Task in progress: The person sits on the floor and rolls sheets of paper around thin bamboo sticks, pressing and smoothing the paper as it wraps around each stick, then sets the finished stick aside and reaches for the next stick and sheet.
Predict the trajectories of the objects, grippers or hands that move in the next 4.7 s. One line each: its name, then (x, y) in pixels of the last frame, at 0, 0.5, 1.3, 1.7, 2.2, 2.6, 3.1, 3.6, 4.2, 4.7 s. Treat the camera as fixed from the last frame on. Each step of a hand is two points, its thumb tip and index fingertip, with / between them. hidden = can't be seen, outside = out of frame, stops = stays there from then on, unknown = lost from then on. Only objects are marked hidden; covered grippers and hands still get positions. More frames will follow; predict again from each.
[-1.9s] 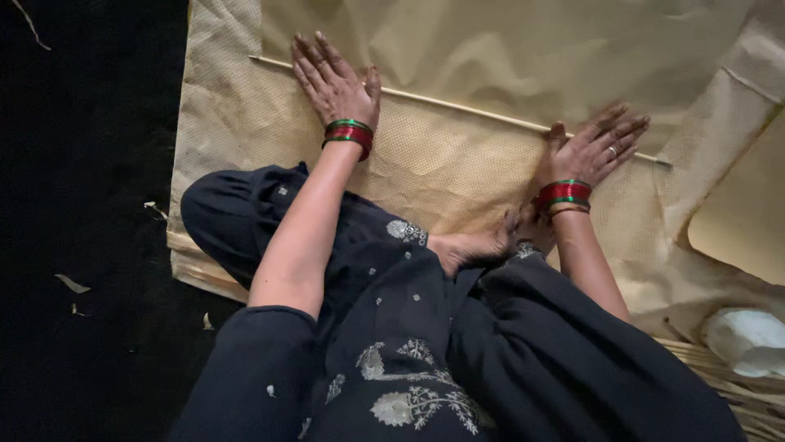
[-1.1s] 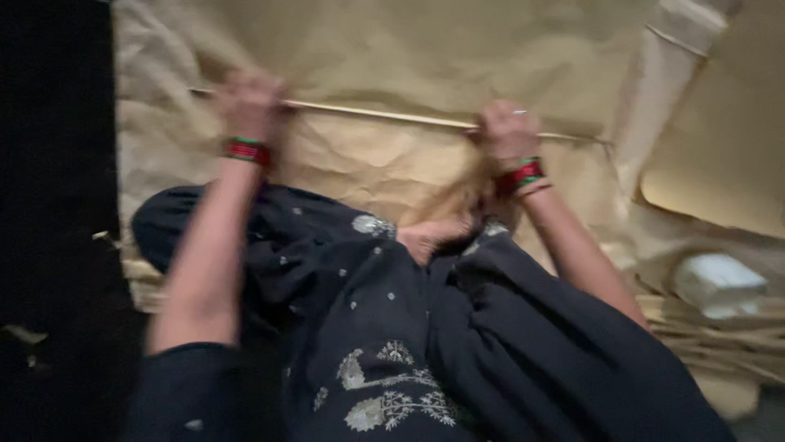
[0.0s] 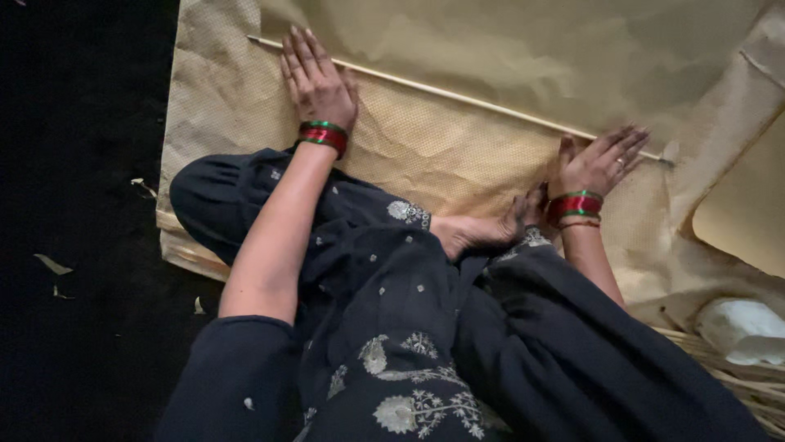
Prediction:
long thin stick: (459, 98) (461, 84) (440, 116) (449, 113) (476, 83) (454, 99) (467, 74) (457, 90) (463, 127) (457, 88)
tan paper sheet with orange edge: (491, 47) (491, 44) (461, 37) (460, 46) (506, 6) (478, 20) (486, 5) (457, 24) (477, 49) (474, 31)
left hand: (346, 66)/(305, 29) (350, 29)/outside (426, 116)/(427, 106) (443, 123)/(437, 108) (474, 77)/(481, 58) (458, 104)/(453, 84) (466, 65)/(473, 47) (449, 93)/(438, 74) (458, 123)/(449, 109) (469, 93)/(454, 71)
right hand: (565, 133)/(632, 122) (592, 79)/(664, 77) (517, 103)/(570, 61) (508, 72)/(567, 39) (512, 43)/(576, 10) (484, 47)/(536, 11) (507, 42)/(573, 5) (554, 17)/outside (480, 109)/(526, 85) (497, 8)/outside

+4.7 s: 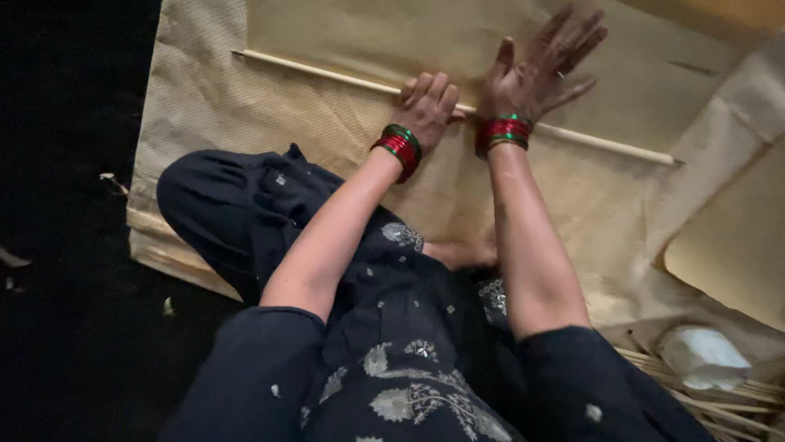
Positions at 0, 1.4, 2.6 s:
long thin stick: (459, 107) (442, 142) (447, 126)
tan paper sheet with orange edge: (481, 52) (453, 107) (447, 126)
left hand: (470, 113)/(457, 89) (446, 144)/(447, 130) (449, 73)/(436, 20)
right hand: (506, 32)/(570, 7) (479, 104)/(532, 81) (478, 59)/(537, 37)

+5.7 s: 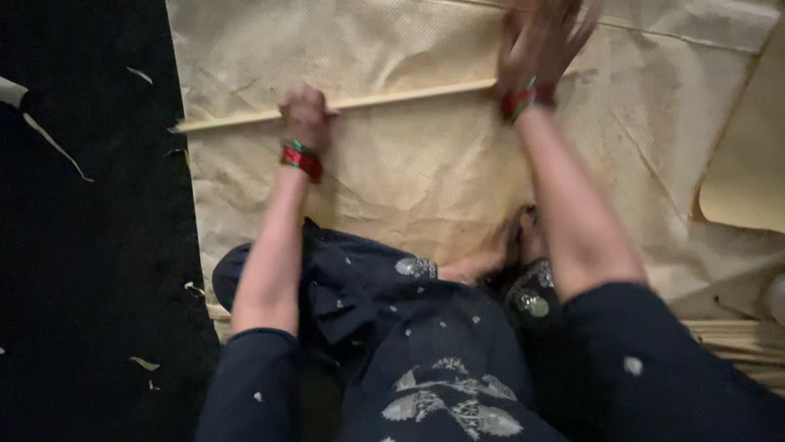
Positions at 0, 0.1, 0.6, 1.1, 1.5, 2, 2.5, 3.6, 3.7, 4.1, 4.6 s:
long thin stick: (383, 99) (417, 143) (474, 152) (471, 83) (457, 34) (475, 147) (467, 104) outside outside (447, 142) (440, 145)
tan paper sheet with orange edge: (383, 99) (417, 143) (474, 152) (471, 83) (457, 34) (475, 147) (467, 104) outside outside (447, 142) (440, 143)
left hand: (349, 102)/(334, 91) (386, 135)/(378, 123) (363, 111)/(327, 82) (359, 45)/(318, 4) (397, 46)/(372, 17) (400, 138)/(379, 107) (366, 63)/(326, 21) outside outside (379, 146)/(367, 138) (354, 148)/(350, 138)
right hand: (498, 21)/outside (466, 89)/(504, 44) (424, 110)/(457, 59) (403, 52)/outside outside (419, 112)/(453, 71) (388, 37)/outside outside outside (623, 105)/(656, 45) (537, 154)/(529, 137)

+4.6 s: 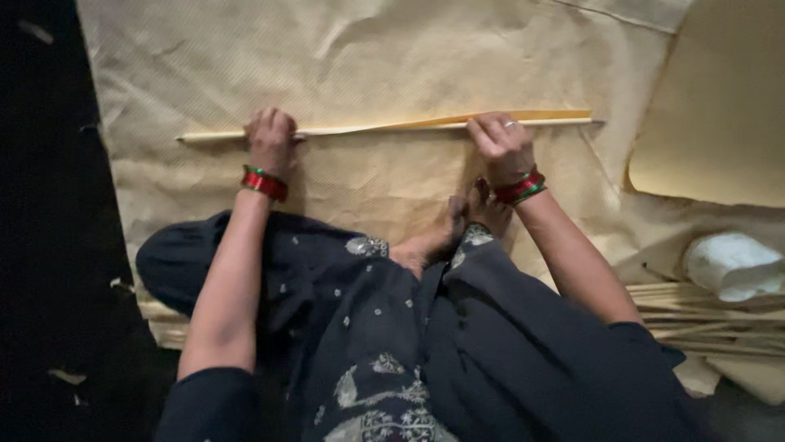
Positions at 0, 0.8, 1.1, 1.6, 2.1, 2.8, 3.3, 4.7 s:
long thin stick: (388, 128) (362, 120) (351, 120) (346, 117) (352, 115) (412, 79) (425, 66) (417, 52)
tan paper sheet with orange edge: (388, 126) (362, 115) (352, 115) (348, 112) (353, 110) (413, 74) (426, 61) (418, 48)
left hand: (300, 132)/(294, 121) (348, 134)/(349, 113) (337, 139)/(334, 113) (328, 136)/(327, 111) (335, 137)/(333, 110) (436, 106)/(429, 73) (466, 92)/(460, 64) (469, 80)/(461, 56)
right hand: (481, 137)/(473, 120) (689, 177)/(770, 194) (724, 235)/(778, 263) (684, 228)/(720, 236) (725, 260)/(746, 254) (416, 60)/(349, 67) (291, 25)/(260, 53) (288, 29)/(224, 43)

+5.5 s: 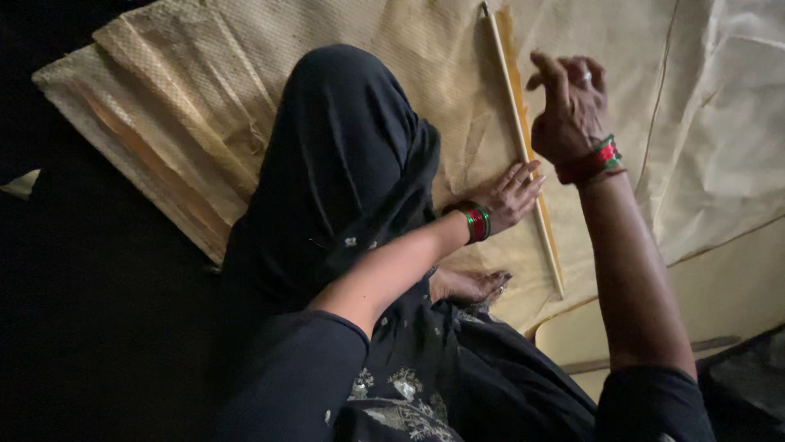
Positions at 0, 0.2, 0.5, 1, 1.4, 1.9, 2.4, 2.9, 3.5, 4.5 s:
long thin stick: (524, 152) (524, 151) (523, 154) (521, 162) (518, 171) (511, 177) (502, 182) (484, 153) (460, 130) (456, 137)
tan paper sheet with orange edge: (527, 152) (527, 151) (527, 154) (525, 161) (521, 170) (514, 175) (505, 181) (487, 152) (463, 128) (459, 135)
left hand: (529, 208)/(541, 187) (528, 206)/(538, 187) (523, 206)/(537, 185) (509, 205)/(527, 184) (508, 198)/(527, 183) (492, 195)/(518, 181) (475, 186)/(503, 175) (466, 176)/(497, 169) (441, 148)/(470, 146) (431, 139)/(455, 129)
right hand: (557, 109)/(536, 58) (556, 105)/(528, 81) (544, 140)/(528, 121) (548, 173)/(527, 155) (543, 170)/(523, 154) (554, 198)/(529, 180) (547, 239)/(524, 220) (551, 267)/(528, 243) (530, 262)/(515, 241) (472, 362)/(473, 371)

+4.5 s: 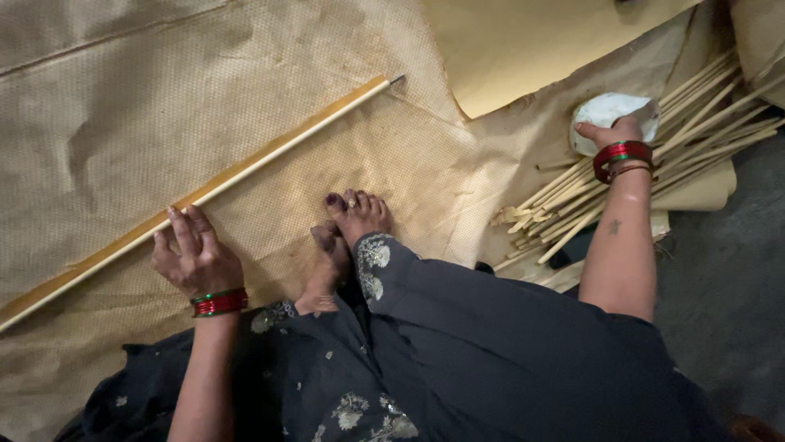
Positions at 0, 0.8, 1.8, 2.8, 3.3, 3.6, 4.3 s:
long thin stick: (202, 200) (213, 190) (216, 193) (220, 189) (223, 187) stops
tan paper sheet with orange edge: (200, 196) (210, 187) (213, 190) (217, 186) (219, 184) stops
left hand: (204, 234)/(189, 208) (217, 218)/(205, 191) (229, 218)/(215, 191) (235, 214)/(219, 188) stops
right hand: (571, 118)/(595, 108) (410, 128)/(401, 86) (400, 119)/(413, 60) (330, 168)/(329, 104) (304, 197)/(288, 126) (316, 167)/(268, 136) (315, 134)/(290, 119)

